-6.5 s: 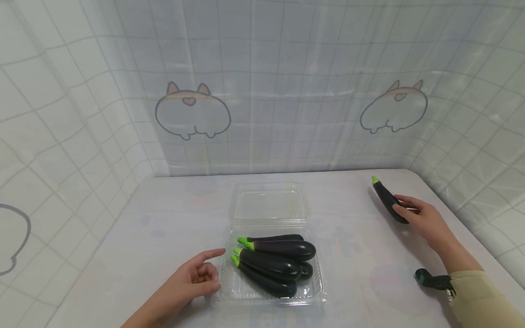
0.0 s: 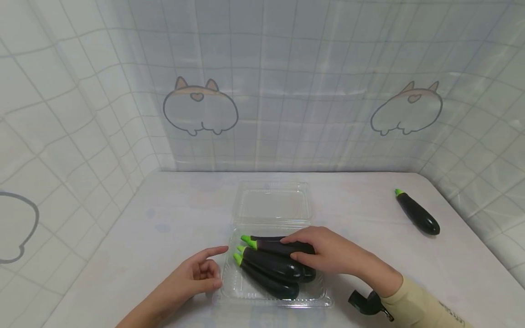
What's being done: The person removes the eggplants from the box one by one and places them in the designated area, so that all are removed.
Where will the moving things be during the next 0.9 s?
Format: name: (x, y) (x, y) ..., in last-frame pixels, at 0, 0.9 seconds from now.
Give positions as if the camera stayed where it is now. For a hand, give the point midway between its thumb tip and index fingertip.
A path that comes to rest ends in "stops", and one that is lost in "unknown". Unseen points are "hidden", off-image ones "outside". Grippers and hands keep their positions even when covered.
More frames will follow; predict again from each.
dark eggplant with green stem: (284, 248) (290, 233)
right hand: (282, 252) (288, 241)

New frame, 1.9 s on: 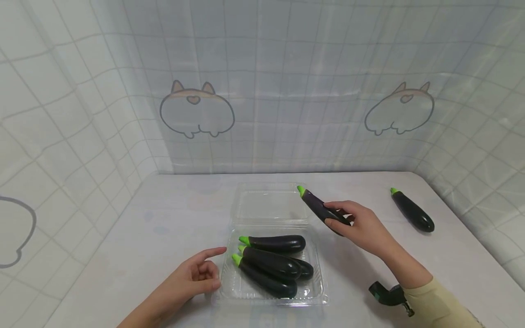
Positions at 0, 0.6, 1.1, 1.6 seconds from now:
dark eggplant with green stem: (323, 211) (342, 204) (359, 199) (373, 201)
right hand: (319, 216) (338, 205) (356, 199) (369, 200)

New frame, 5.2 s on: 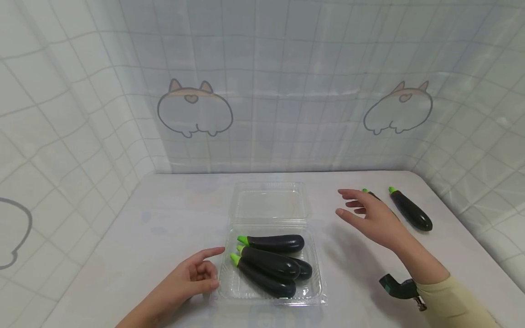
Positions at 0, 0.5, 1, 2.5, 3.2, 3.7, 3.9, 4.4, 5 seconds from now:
dark eggplant with green stem: (270, 261) (270, 261) (270, 261) (267, 261) (269, 253) (287, 236) (296, 228) (312, 217) (329, 208)
right hand: (332, 203) (299, 218) (276, 237) (260, 266) (263, 261) (281, 244) (290, 237) (305, 221) (320, 208)

